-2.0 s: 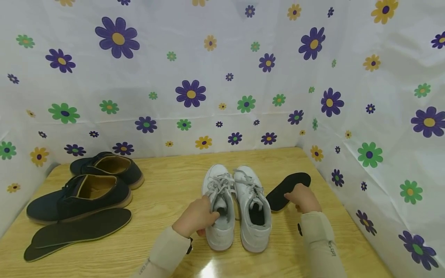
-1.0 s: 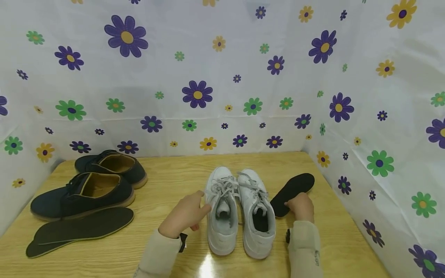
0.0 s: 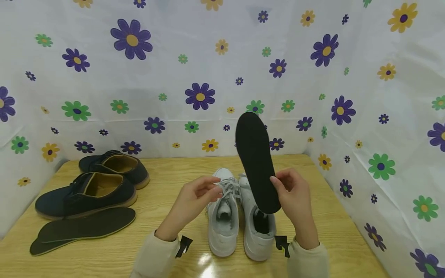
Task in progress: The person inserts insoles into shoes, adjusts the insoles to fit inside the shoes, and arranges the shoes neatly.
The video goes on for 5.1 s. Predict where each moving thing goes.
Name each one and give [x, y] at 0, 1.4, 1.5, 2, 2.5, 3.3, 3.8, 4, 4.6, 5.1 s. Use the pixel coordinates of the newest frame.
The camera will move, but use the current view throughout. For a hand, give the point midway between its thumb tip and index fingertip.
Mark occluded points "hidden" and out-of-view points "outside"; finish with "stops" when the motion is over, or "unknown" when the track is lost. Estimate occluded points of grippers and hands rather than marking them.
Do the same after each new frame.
black insole with white underside: [257, 164] [218, 177] [221, 177] [240, 185] [235, 184] [267, 171] [269, 217] [273, 224] [248, 231] [235, 224]
left hand: [214, 182] [187, 167] [186, 165] [211, 185] [217, 184] [224, 183] [219, 199] [219, 196] [220, 191] [220, 191]
right hand: [264, 175] [243, 181] [245, 180] [260, 186] [262, 178] [265, 183] [254, 201] [254, 209] [239, 227] [234, 219]

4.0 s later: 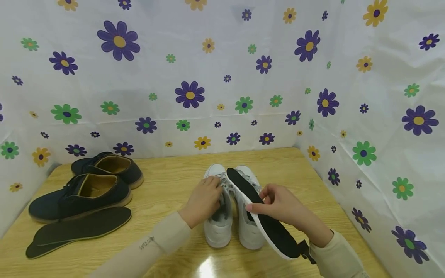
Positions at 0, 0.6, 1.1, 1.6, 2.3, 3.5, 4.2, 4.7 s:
black insole with white underside: [263, 213] [239, 221] [226, 215] [222, 211] [221, 210] [217, 207] stops
right hand: [245, 200] [231, 218] [225, 210] [219, 209] [210, 200] [216, 220] [209, 210] [213, 223]

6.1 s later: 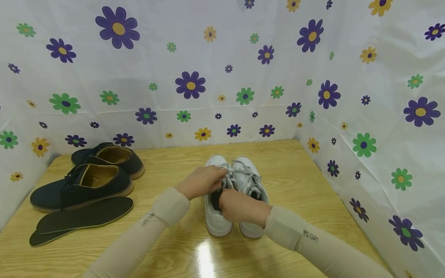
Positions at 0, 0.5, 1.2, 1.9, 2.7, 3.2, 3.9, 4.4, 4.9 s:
white sneaker (right foot): [250, 190] [250, 190] [250, 190] [250, 190] [252, 192] [255, 191] [260, 181] [262, 176] [262, 175]
left hand: [213, 178] [213, 178] [214, 178] [213, 178] [241, 207] [244, 206] [251, 194] [254, 189] [256, 191]
right hand: [221, 205] [221, 208] [221, 203] [219, 203] [254, 192] [256, 196] [262, 184] [265, 179] [269, 171]

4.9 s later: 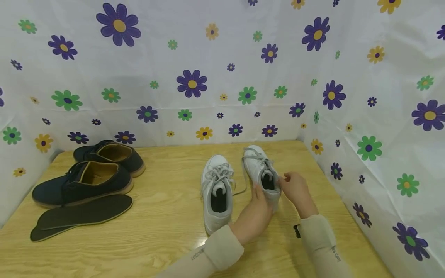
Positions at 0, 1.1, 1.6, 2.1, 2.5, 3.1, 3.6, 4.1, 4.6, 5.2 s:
white sneaker (left foot): [218, 194] [217, 193] [225, 183] [231, 178] stops
white sneaker (right foot): [262, 177] [254, 169] stops
navy lace-up shoe: [111, 155] [111, 155] [111, 155] [111, 155] [111, 155] [111, 155] [111, 155] [104, 154] [107, 153] [132, 161]
left hand: [256, 193] [210, 205] [219, 192] [225, 188] [224, 188] [203, 195] [144, 159] [133, 157] [134, 157] [150, 166]
right hand: [270, 173] [218, 204] [226, 194] [233, 190] [234, 192] [218, 180] [203, 182] [215, 177] stops

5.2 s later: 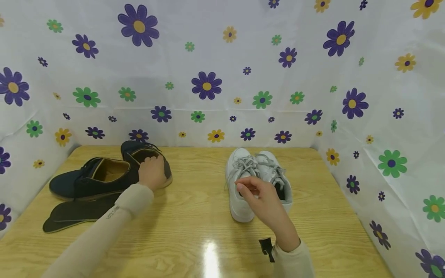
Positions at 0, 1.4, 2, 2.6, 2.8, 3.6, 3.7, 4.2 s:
navy lace-up shoe: [145, 160] [200, 175] [208, 178] [208, 182] stops
dark olive insole: [89, 209] [89, 209] [89, 209] [89, 209] [89, 209] [96, 210] [99, 210] [109, 211]
left hand: [161, 165] [199, 193] [204, 194] [187, 190] [146, 190] [81, 210] [84, 210] [106, 208]

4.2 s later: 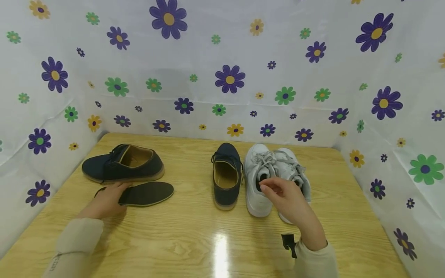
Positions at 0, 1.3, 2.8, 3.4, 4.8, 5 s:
dark olive insole: [136, 195] [139, 211] [138, 210] [156, 197] [208, 143] [215, 148]
left hand: [130, 192] [129, 197] [131, 207] [144, 188] [209, 160] [217, 163]
right hand: [252, 183] [250, 184] [251, 185] [251, 185] [242, 167] [242, 166]

